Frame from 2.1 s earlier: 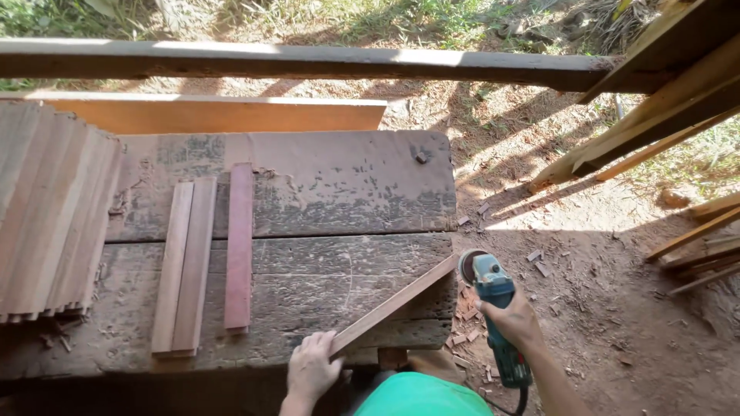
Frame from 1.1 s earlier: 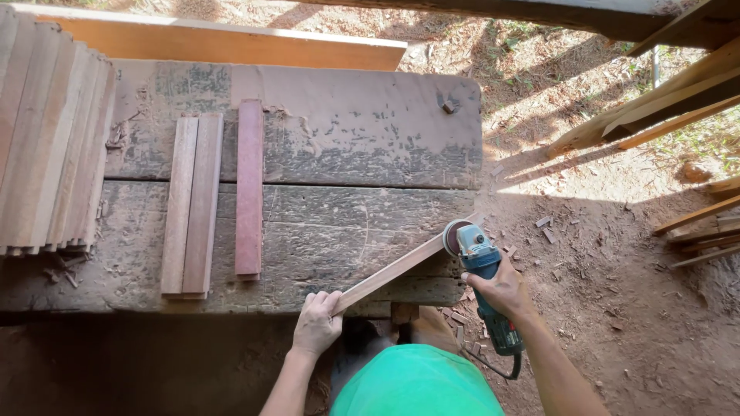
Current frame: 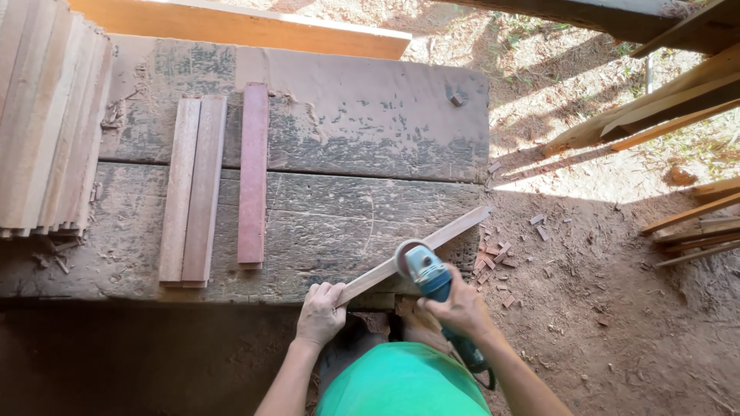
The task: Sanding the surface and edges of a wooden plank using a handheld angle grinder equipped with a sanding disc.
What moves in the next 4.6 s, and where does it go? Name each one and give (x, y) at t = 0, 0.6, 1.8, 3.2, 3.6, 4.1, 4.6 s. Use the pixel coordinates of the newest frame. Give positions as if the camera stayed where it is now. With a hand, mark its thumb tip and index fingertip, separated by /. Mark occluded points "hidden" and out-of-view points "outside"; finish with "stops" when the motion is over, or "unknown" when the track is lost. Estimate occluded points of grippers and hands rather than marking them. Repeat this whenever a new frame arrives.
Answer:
light brown wooden plank: (414, 254) (412, 253) (423, 235) (424, 228) stops
teal angle grinder: (441, 298) (511, 267) (456, 277) (395, 301) (452, 275) (522, 253) (427, 283)
left hand: (342, 301)/(344, 287) (342, 303)/(346, 284) (354, 282)/(347, 268) (357, 278)/(350, 263) stops
right hand: (428, 304)/(441, 265) (492, 262)/(514, 239) (423, 278)/(450, 255) (368, 309)/(391, 271) (423, 275)/(448, 248) (491, 243)/(516, 232) (395, 288)/(422, 257)

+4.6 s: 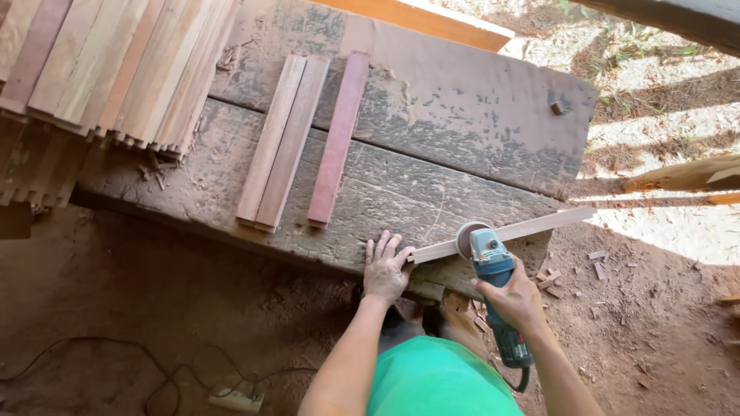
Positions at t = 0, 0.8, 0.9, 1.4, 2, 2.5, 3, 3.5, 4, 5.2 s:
light brown wooden plank: (504, 233) (499, 250) (495, 244) (486, 233) (488, 228) (485, 228) (481, 229) (477, 228) (475, 225) (471, 225)
teal angle grinder: (497, 289) (548, 331) (574, 334) (589, 327) (604, 255) (565, 261) (504, 279) (479, 291) (504, 280) (448, 300)
left hand: (417, 264)/(411, 249) (418, 280)/(413, 266) (418, 284)/(412, 283) (397, 258)/(408, 279) (414, 273)/(415, 257) (408, 274)/(412, 257) (402, 274)/(406, 258) (402, 276)/(392, 253) (403, 270)/(395, 256) (397, 271)/(392, 256)
right hand: (465, 284)/(495, 262) (521, 322)/(551, 303) (551, 326)/(578, 314) (570, 321)/(589, 310) (586, 238)/(606, 228) (544, 252)/(564, 232) (488, 280)/(506, 246) (463, 295)/(478, 258) (481, 278)/(501, 254) (434, 303)/(451, 265)

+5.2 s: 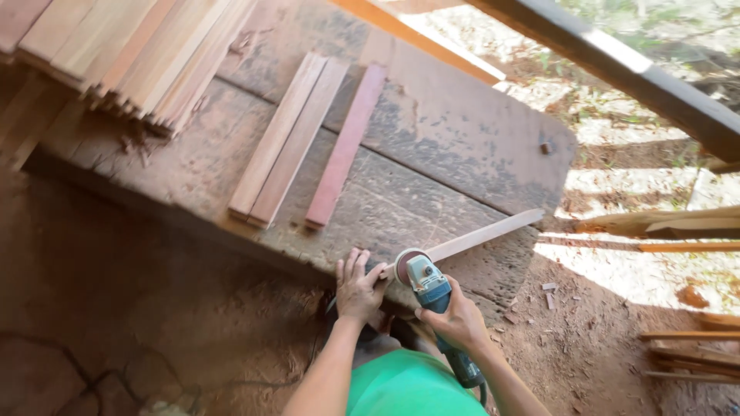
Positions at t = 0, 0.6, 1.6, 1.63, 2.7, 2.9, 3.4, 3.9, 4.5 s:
light brown wooden plank: (462, 243) (466, 247) (473, 245) (473, 246) (477, 245) (470, 247) (462, 243) (460, 238) (479, 267)
teal angle grinder: (438, 312) (531, 286) (581, 275) (578, 275) (505, 302) (519, 294) (573, 270) (584, 311) (574, 322)
left hand: (386, 280)/(382, 265) (393, 283)/(388, 268) (405, 287)/(399, 258) (406, 286)/(402, 258) (407, 284)/(411, 263) (406, 283)/(409, 266) (394, 285)/(399, 267) (399, 276)/(387, 258) (406, 287)/(409, 284)
right hand: (425, 314)/(442, 278) (517, 279)/(532, 260) (570, 257)/(585, 250) (566, 256)/(579, 249) (498, 300)/(508, 267) (509, 289)/(523, 258) (564, 252)/(579, 243) (579, 293)/(592, 293) (569, 305)/(577, 306)

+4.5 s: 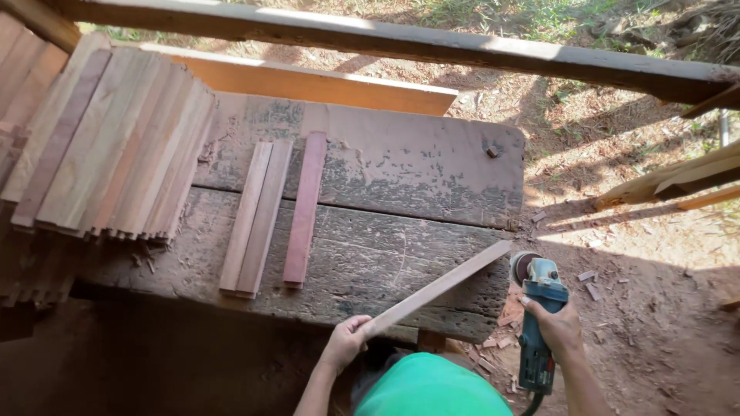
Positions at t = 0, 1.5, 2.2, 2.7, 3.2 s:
light brown wooden plank: (435, 289) (414, 279) (402, 277) stops
teal angle grinder: (539, 320) (478, 295) (416, 323) (385, 338) (376, 346)
left hand: (367, 327)/(373, 323) (347, 333)/(338, 312) stops
right hand: (527, 304)/(541, 302) (459, 291)/(478, 275) (393, 327)/(414, 294) (361, 345)/(383, 308) (350, 354)/(372, 314)

